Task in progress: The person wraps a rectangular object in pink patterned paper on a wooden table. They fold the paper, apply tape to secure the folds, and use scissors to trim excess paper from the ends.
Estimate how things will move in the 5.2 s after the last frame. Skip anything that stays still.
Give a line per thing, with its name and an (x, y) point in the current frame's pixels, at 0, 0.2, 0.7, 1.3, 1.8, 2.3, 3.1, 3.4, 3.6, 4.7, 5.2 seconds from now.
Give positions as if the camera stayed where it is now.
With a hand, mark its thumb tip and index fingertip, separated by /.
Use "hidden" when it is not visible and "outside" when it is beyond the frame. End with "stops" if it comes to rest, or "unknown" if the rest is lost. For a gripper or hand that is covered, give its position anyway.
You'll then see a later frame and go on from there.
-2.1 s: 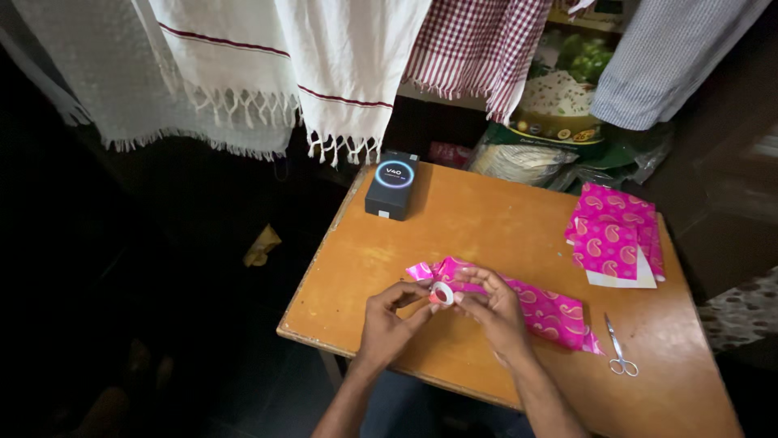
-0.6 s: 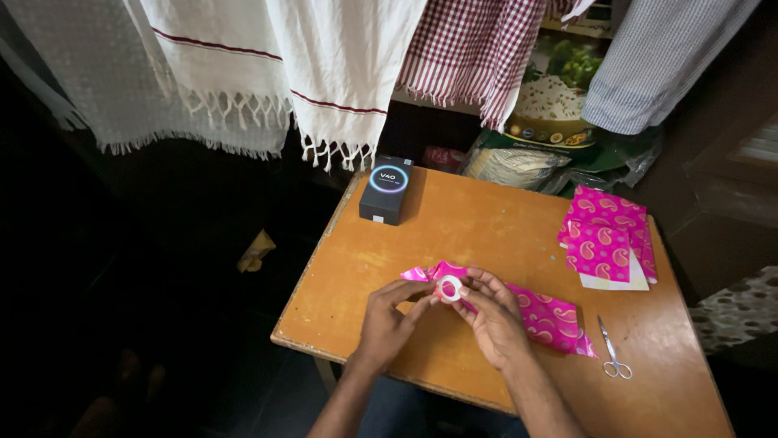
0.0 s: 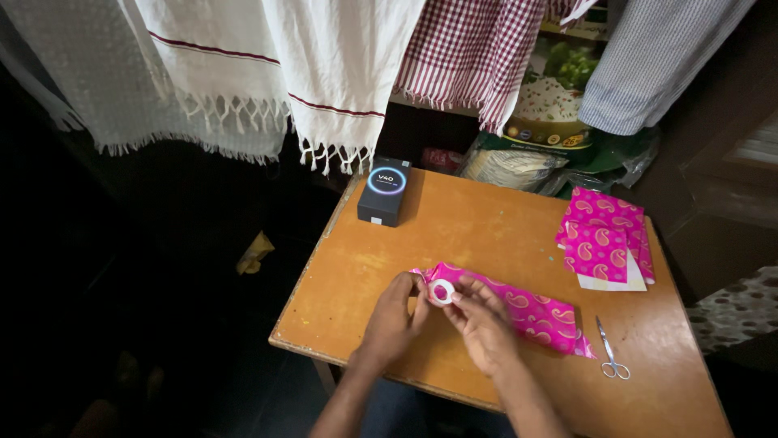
small white tape roll: (441, 292) (433, 292) (392, 322) (410, 336) stops
left hand: (427, 295)/(421, 288) (417, 293)/(414, 286) (333, 285)/(335, 264) (407, 275)/(403, 269) (412, 275)/(403, 267) (439, 274)/(436, 270) (455, 321)/(442, 287) (437, 284)/(434, 276) (433, 278)/(434, 275) (442, 285)/(445, 280) (442, 285)/(445, 280)
right hand: (459, 298)/(461, 281) (447, 300)/(453, 286) (401, 319)/(412, 300) (463, 277)/(472, 252) (454, 289)/(468, 255) (452, 292)/(472, 251) (457, 285)/(479, 251) (457, 286)/(475, 248) (455, 287)/(475, 248) (465, 281)/(474, 292) (460, 277)/(466, 288)

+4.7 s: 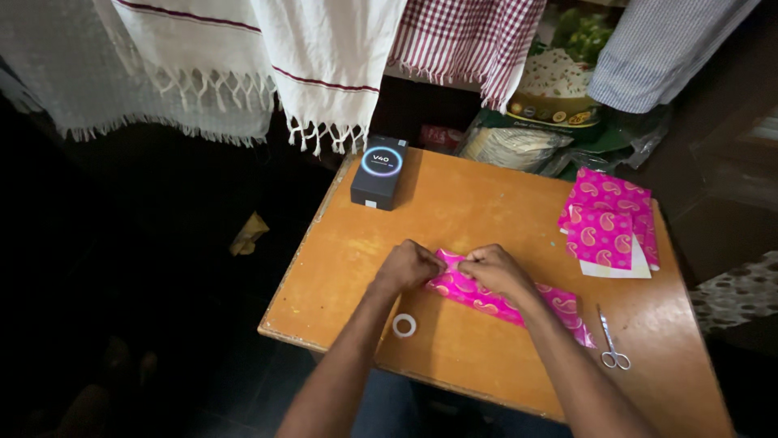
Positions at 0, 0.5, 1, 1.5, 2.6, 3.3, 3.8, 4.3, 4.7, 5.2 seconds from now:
left hand: (437, 271)/(441, 266) (437, 271)/(441, 265) (437, 272)/(439, 266) (437, 271)/(440, 265) (443, 266)/(439, 259) (442, 269)/(439, 263) (445, 270)/(429, 268) (443, 270)/(423, 264) stops
right hand: (461, 267)/(470, 278) (456, 262)/(462, 273) (457, 268)/(462, 277) (453, 270)/(463, 276) (464, 267)/(469, 276) (468, 271)/(481, 276) (467, 274)/(485, 276) (459, 268)/(472, 273) (453, 268)/(479, 281) (464, 273)/(480, 270)

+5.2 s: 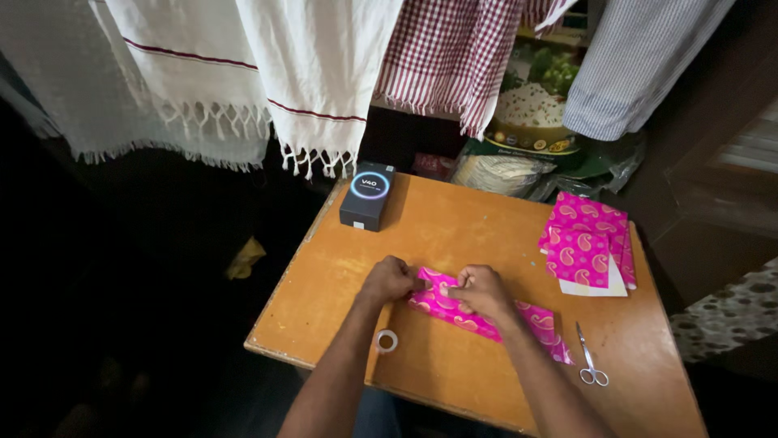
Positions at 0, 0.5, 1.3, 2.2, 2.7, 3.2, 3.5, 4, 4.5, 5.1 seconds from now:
small white tape roll: (387, 341) (387, 341) (387, 341) (411, 315) (413, 312) (417, 304) (418, 310) (427, 304) stops
left hand: (427, 285)/(405, 284) (390, 259)/(392, 272) (375, 286)/(378, 281) (403, 330)/(407, 299) (405, 323)/(407, 311) (413, 320)/(411, 292) (405, 301)/(420, 305) (421, 310)/(424, 292) (421, 309)/(424, 292) (431, 322)/(425, 288)
right hand: (446, 290)/(462, 287) (443, 290)/(463, 293) (472, 312)/(468, 300) (416, 330)/(419, 318) (415, 325)/(420, 314) (421, 330)/(423, 310) (423, 327)/(424, 308) (428, 319)/(434, 301) (422, 329)/(428, 305) (428, 321)/(436, 308)

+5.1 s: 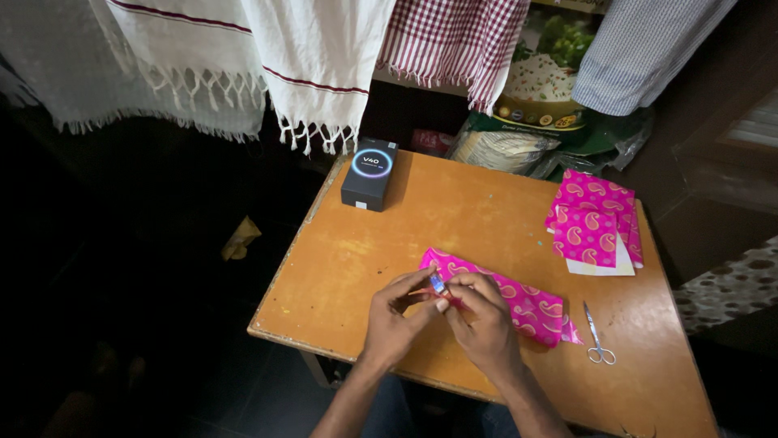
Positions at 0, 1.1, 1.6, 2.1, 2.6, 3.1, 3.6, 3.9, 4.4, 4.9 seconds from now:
small white tape roll: (438, 286) (440, 288) (445, 291) (446, 306) (445, 302) (438, 311) stops
left hand: (443, 303)/(436, 268) (440, 295)/(438, 272) (432, 280)/(444, 273) (427, 307)/(431, 301) (437, 305)/(442, 290) (436, 308)/(446, 300) (435, 310)/(442, 303) (433, 307)/(438, 304) stops
right hand: (439, 302)/(448, 289) (445, 310)/(448, 290) (452, 301)/(452, 283) (453, 310)/(452, 292) (452, 311)/(452, 290) (438, 329)/(446, 305) (435, 330)/(445, 310) (434, 328)/(443, 320) (439, 328)/(448, 311) (437, 327)/(446, 319)

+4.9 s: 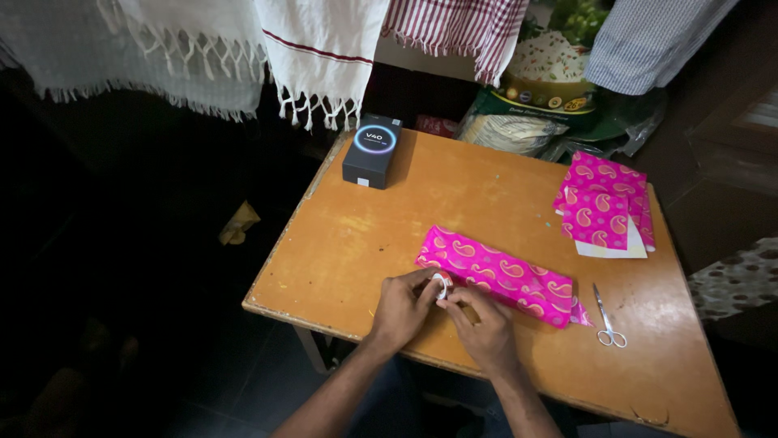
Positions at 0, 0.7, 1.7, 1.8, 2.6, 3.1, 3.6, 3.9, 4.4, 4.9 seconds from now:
right hand: (442, 304)/(452, 296) (443, 305)/(451, 284) (445, 302)/(450, 291) (446, 301)/(450, 291) (446, 301)/(451, 291) (447, 301)/(447, 293) (447, 301)/(448, 292) (447, 300)/(447, 290) (451, 299)/(453, 289) (456, 291)/(456, 286)

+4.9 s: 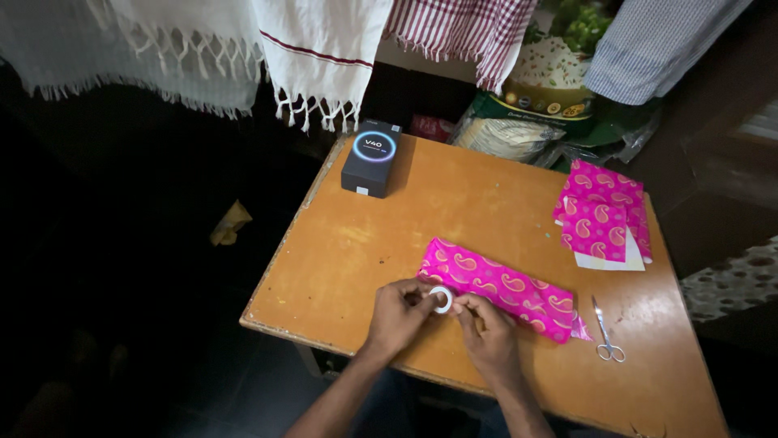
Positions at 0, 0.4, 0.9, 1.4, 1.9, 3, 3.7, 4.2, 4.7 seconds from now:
small white tape roll: (440, 299) (442, 300) (439, 300) (439, 299) (437, 299) (456, 312) (459, 301) stops
left hand: (437, 296)/(436, 294) (437, 296)/(436, 300) (438, 297)/(434, 303) (437, 296)/(431, 304) (437, 294)/(432, 302) (458, 312)/(458, 289) (459, 307)/(463, 291) (454, 295)/(460, 281) (448, 304)/(454, 293)
right hand: (457, 305)/(457, 299) (468, 299)/(472, 296) (455, 303)/(460, 299) (459, 307)/(463, 303) (455, 304)/(455, 296) (465, 305)/(458, 297) (459, 315)/(470, 279) (456, 314)/(465, 282) (459, 312)/(467, 286)

